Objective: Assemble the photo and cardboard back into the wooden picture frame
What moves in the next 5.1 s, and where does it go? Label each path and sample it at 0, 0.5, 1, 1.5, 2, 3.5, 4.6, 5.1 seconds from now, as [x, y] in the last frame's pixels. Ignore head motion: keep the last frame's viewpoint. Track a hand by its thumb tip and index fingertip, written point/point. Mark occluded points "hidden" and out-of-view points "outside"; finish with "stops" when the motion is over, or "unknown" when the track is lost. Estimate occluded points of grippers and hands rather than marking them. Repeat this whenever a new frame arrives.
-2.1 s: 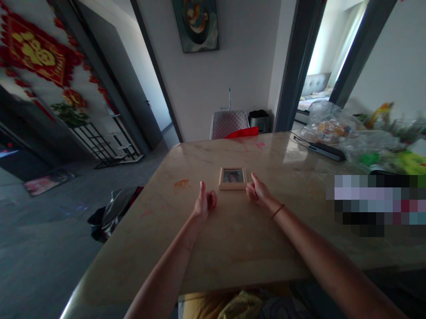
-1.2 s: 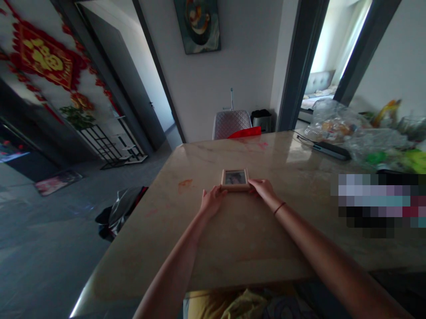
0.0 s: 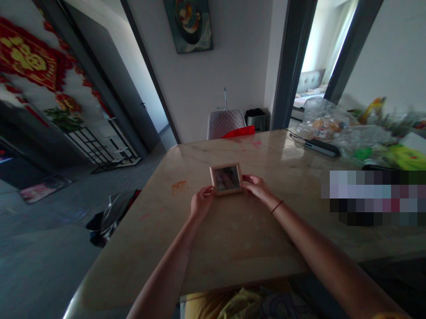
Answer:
wooden picture frame: [227, 179] [226, 182] [225, 185] [221, 190] [224, 192] [235, 183] [231, 177] [220, 183]
printed photo: [227, 179] [226, 183] [225, 186] [221, 190] [224, 192] [235, 181] hidden hidden
left hand: [214, 192]/[213, 187] [211, 196]/[215, 191] [215, 189]/[216, 190] [212, 185]/[211, 192] [208, 183]/[215, 192] [227, 201]/[235, 191] [224, 195]/[219, 186] [217, 186]/[213, 191]
right hand: [241, 184]/[240, 177] [238, 184]/[240, 181] [236, 185]/[239, 185] [234, 186]/[236, 190] [235, 182]/[240, 192] [256, 170]/[242, 172] unknown

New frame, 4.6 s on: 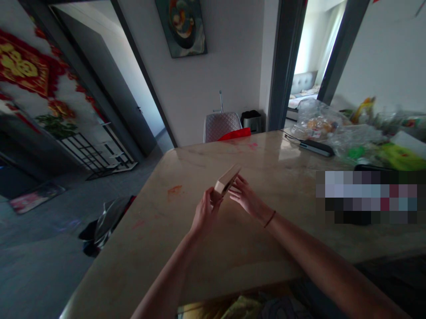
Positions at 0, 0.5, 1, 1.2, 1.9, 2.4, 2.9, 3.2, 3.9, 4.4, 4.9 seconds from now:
wooden picture frame: [226, 181] [216, 187] [219, 189] [221, 190] [222, 188] [220, 186] [220, 187] [217, 186] [219, 192] stops
brown cardboard backing: hidden [216, 185] [219, 188] [221, 190] [222, 188] [219, 186] [220, 187] [217, 186] [220, 191] [221, 193] [223, 193]
left hand: [220, 200]/[215, 191] [212, 191]/[208, 196] [200, 188]/[213, 191] [203, 190]/[215, 191] [218, 197]/[218, 192] [220, 196]/[216, 192] [222, 197]/[218, 192] [217, 194]/[215, 191] [212, 190]/[218, 194] [214, 191]/[219, 194] [217, 192]/[220, 195]

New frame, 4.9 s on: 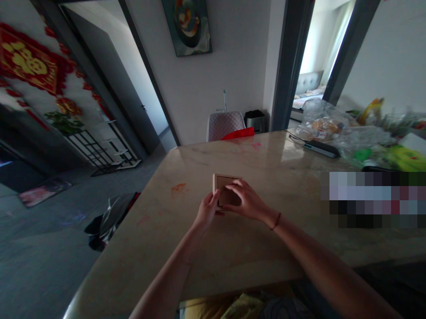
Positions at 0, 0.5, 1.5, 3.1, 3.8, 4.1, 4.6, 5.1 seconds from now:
brown cardboard backing: [228, 191] [230, 192] [249, 184] hidden [261, 185] stops
left hand: [221, 190]/[224, 193] [222, 190]/[226, 194] [212, 187]/[219, 188] [209, 186]/[216, 188] [214, 188]/[214, 193] [215, 191]/[214, 198] stops
right hand: [224, 208]/[224, 187] [225, 210]/[226, 193] [254, 173]/[250, 175] unknown

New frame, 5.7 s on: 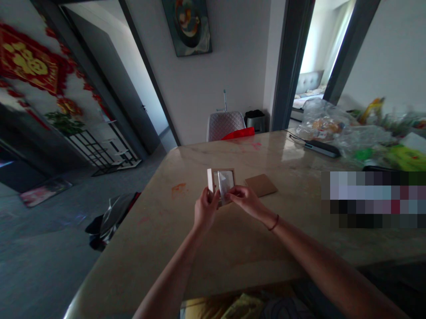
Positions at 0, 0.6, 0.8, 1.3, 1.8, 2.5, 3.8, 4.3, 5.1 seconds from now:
wooden picture frame: [221, 187] [218, 187] [218, 187] [219, 189] [220, 191] [222, 193] [222, 195] stops
left hand: [219, 192]/[216, 196] [217, 190]/[215, 195] [217, 190]/[216, 193] [215, 188]/[216, 193] [215, 188]/[218, 192] [211, 191]/[217, 193] [220, 210]/[217, 192] [221, 207]/[212, 189] [213, 193]/[217, 189]
right hand: [226, 195]/[228, 197] [225, 207]/[224, 184] [227, 204]/[224, 183] [225, 203]/[224, 183] [229, 201]/[221, 188] [236, 194]/[224, 187] [236, 194]/[226, 189] [236, 194]/[226, 189] [232, 195]/[220, 189]

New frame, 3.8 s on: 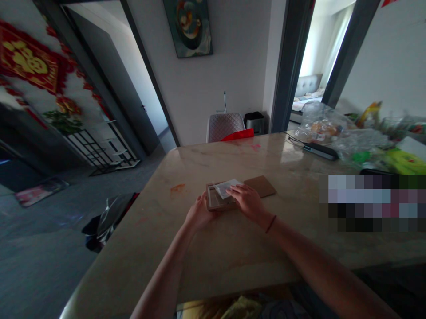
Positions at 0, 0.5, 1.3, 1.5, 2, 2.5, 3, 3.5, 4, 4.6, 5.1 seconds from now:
printed photo: [228, 189] [228, 189] [222, 189] [221, 191] [222, 189] [222, 187] [222, 183] [213, 191] [220, 184] [224, 192] [224, 193]
left hand: [219, 212]/[216, 193] [220, 209]/[211, 190] [212, 194]/[216, 191] [213, 194]/[217, 192] [214, 195]/[217, 191] [206, 187]/[203, 182] [210, 190]/[209, 192] [199, 184]/[199, 184] [210, 191]/[208, 186] [210, 196]/[212, 193] [212, 199]/[208, 191]
right hand: [235, 196]/[225, 191] [235, 195]/[225, 190] [231, 197]/[219, 191] [231, 196]/[221, 186] [230, 198]/[221, 194] [235, 187]/[231, 184] [239, 182]/[237, 181] [225, 201]/[227, 194] [231, 196]/[232, 189] [235, 191]/[234, 191] [233, 193]/[233, 187]

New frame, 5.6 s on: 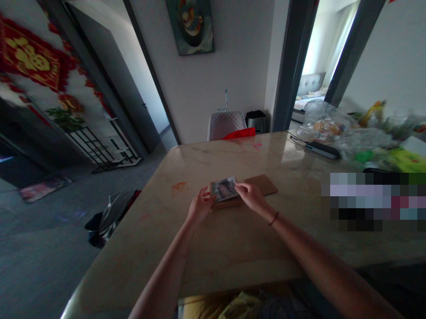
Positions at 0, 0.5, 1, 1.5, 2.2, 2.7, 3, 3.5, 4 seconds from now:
left hand: [216, 196]/[209, 187] [212, 194]/[214, 192] [211, 195]/[214, 192] [212, 194]/[213, 193] [223, 199]/[226, 196] [219, 196]/[220, 192] [213, 196]/[210, 189] [217, 199]/[215, 190] [218, 200]/[214, 191]
right hand: [236, 187]/[233, 186] [237, 185]/[233, 184] [236, 188]/[233, 187] [236, 191]/[235, 187] [233, 193]/[232, 189] [233, 194]/[230, 189] [233, 194]/[228, 188] [236, 197]/[232, 187] [238, 196]/[232, 187]

